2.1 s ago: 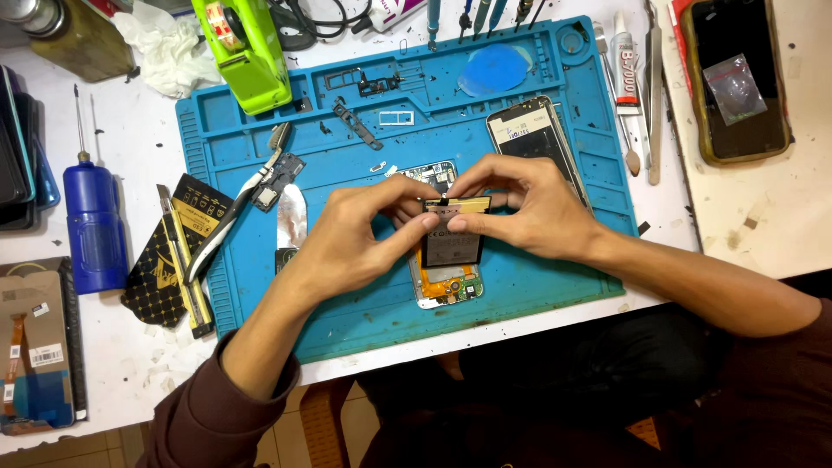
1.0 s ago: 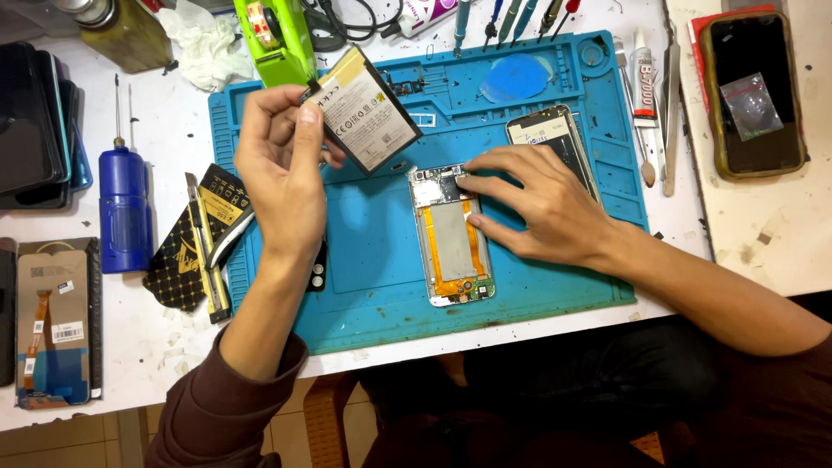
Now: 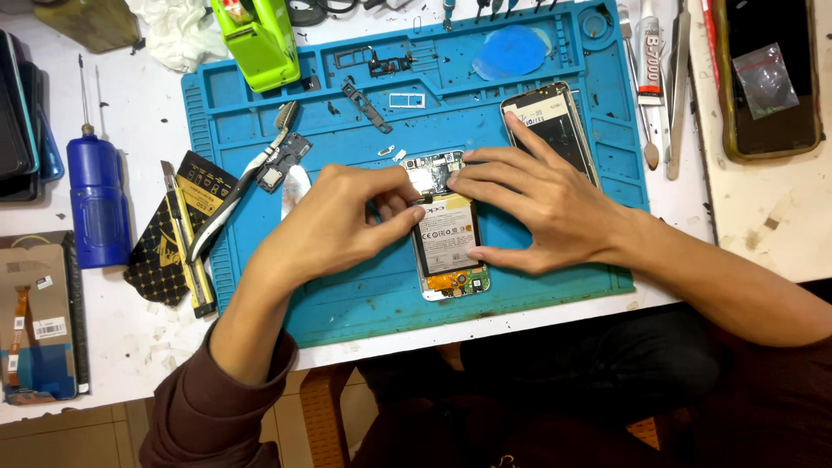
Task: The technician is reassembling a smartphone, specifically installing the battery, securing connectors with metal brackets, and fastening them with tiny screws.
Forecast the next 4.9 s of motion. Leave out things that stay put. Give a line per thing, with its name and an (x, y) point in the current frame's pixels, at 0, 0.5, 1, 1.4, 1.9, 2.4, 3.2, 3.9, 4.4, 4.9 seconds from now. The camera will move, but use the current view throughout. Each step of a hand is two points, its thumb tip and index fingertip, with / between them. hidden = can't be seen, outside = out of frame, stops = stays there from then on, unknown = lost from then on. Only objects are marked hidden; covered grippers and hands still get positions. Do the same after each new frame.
left hand: (420, 213)/(410, 218) (419, 222)/(403, 218) (420, 221)/(432, 208) (417, 220)/(423, 213) (418, 218)/(421, 215) (422, 214)/(429, 197) stops
right hand: (468, 255)/(452, 181) (466, 257)/(452, 196) (469, 258)/(454, 198) (470, 256)/(453, 199) (461, 261)/(431, 200) (460, 259)/(433, 204) (461, 259)/(439, 206) stops

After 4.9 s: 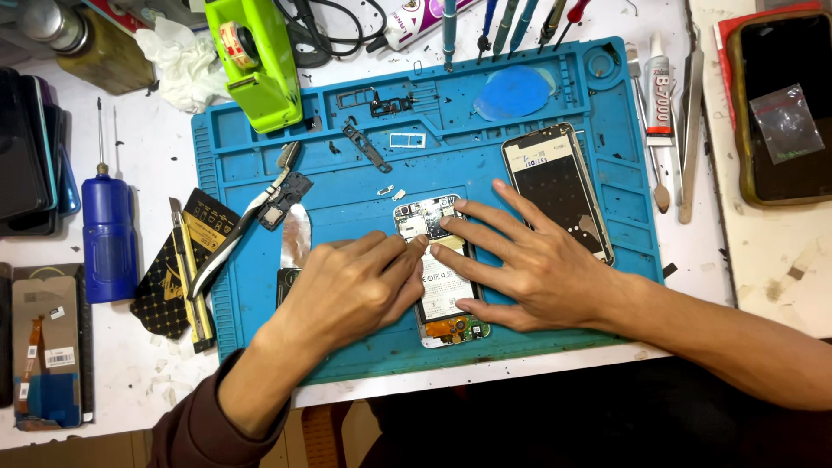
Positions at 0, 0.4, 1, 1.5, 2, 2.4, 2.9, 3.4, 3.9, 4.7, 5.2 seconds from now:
left hand: (422, 263)/(418, 245) (419, 262)/(420, 242) (420, 263)/(418, 240) (407, 262)/(418, 244) (415, 260)/(415, 240) (416, 264)/(418, 243) (408, 261)/(417, 251) (415, 260)/(411, 247) (396, 273)/(395, 259) (391, 266)/(391, 254) (389, 262)/(391, 251)
right hand: (454, 305)/(435, 253) (455, 305)/(435, 251) (454, 305)/(434, 251) (454, 305)/(432, 252) (455, 302)/(436, 251) (454, 305)/(434, 250) (453, 306)/(434, 254) (453, 305)/(435, 250) (446, 323)/(406, 266) (441, 320)/(403, 260) (440, 320)/(399, 259)

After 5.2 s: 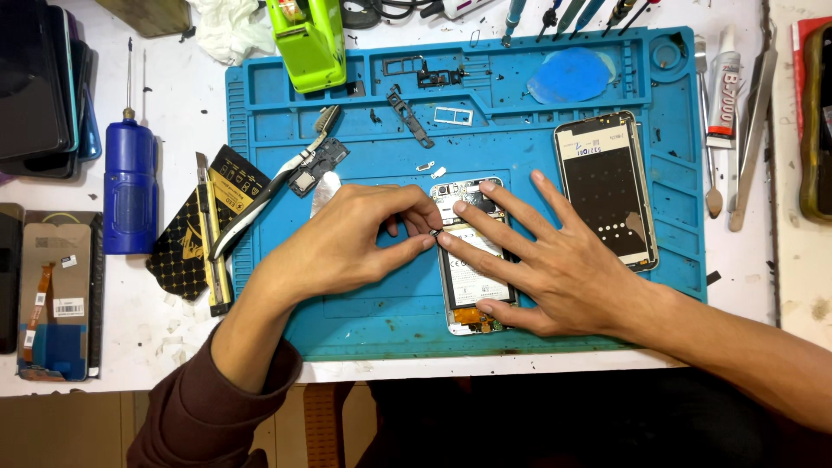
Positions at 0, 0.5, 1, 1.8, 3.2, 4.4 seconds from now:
left hand: (432, 241)/(435, 230) (433, 241)/(440, 233) (435, 232)/(444, 229) (457, 226)/(452, 226) (441, 231)/(437, 235) (376, 161)/(368, 174)
right hand: (476, 307)/(441, 240) (477, 308)/(443, 241) (477, 307)/(445, 239) (484, 312)/(462, 237) (480, 275)/(461, 224) (498, 257)/(460, 232)

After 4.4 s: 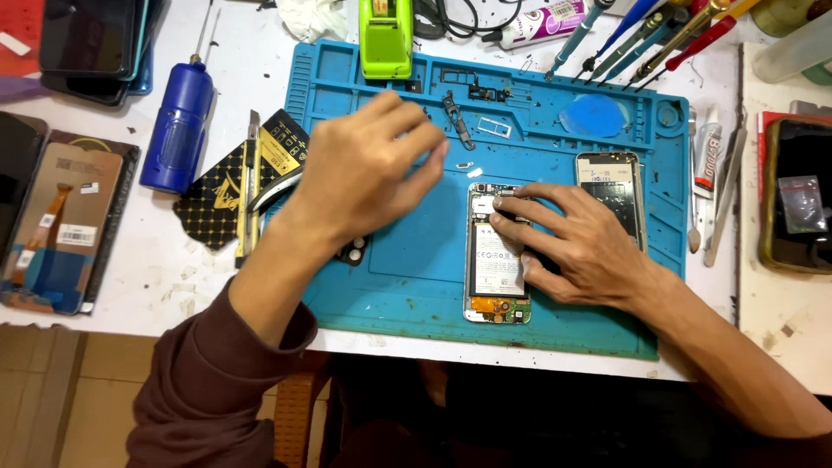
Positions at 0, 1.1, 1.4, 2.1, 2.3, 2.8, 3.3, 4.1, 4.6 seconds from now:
left hand: (444, 142)/(432, 153) (310, 33)/(311, 53) (397, 101)/(381, 11) (450, 166)/(462, 93) (453, 173)/(467, 106) (461, 216)/(462, 133) (349, 206)/(374, 154) (392, 205)/(400, 162) (444, 127)/(455, 124)
right hand: (523, 251)/(491, 226) (531, 256)/(491, 220) (517, 260)/(499, 221) (578, 208)/(602, 110) (616, 201)/(644, 100) (601, 198)/(610, 120) (577, 215)/(577, 141) (574, 225)/(580, 152) (538, 243)/(539, 166)

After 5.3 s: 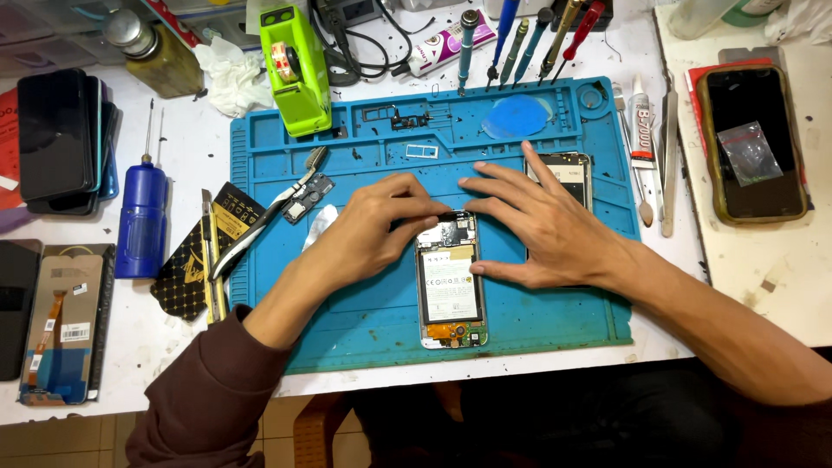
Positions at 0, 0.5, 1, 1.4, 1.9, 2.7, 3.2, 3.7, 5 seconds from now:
left hand: (436, 220)/(451, 210) (447, 210)/(451, 205) (432, 223)/(433, 216) (412, 231)/(413, 229) (416, 258)/(417, 235) (209, 132)/(224, 149) (192, 95)/(190, 131) outside (379, 194)/(386, 186)
right hand: (471, 274)/(465, 208) (469, 235)/(467, 208) (478, 226)/(464, 209) (483, 229)/(465, 211) (467, 319)/(449, 219) (468, 359)/(422, 239) outside unknown

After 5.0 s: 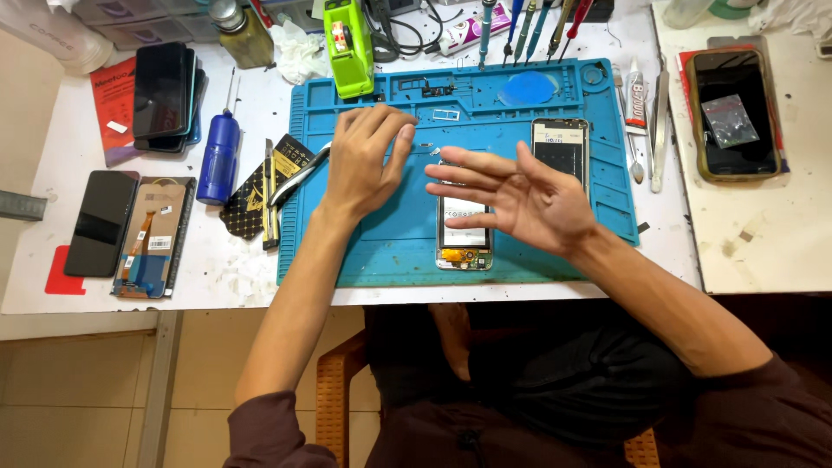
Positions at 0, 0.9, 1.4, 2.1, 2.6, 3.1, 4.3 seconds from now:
teal and silver precision screwdriver: (485, 32) (488, 34) (485, 39) (471, 54) (449, 136) (457, 155) (430, 142)
left hand: (410, 126)/(416, 126) (500, 30)/(482, 38) (501, 30)/(480, 34) (486, 32)/(456, 48) (452, 128)/(453, 121) (450, 144)/(448, 139) (423, 123)/(417, 132)
right hand: (521, 143)/(443, 153) (491, 156)/(492, 144) (484, 172)/(491, 154) (488, 168)/(488, 148) (488, 156)/(482, 147) (495, 144)/(486, 139) (480, 172)/(479, 155)

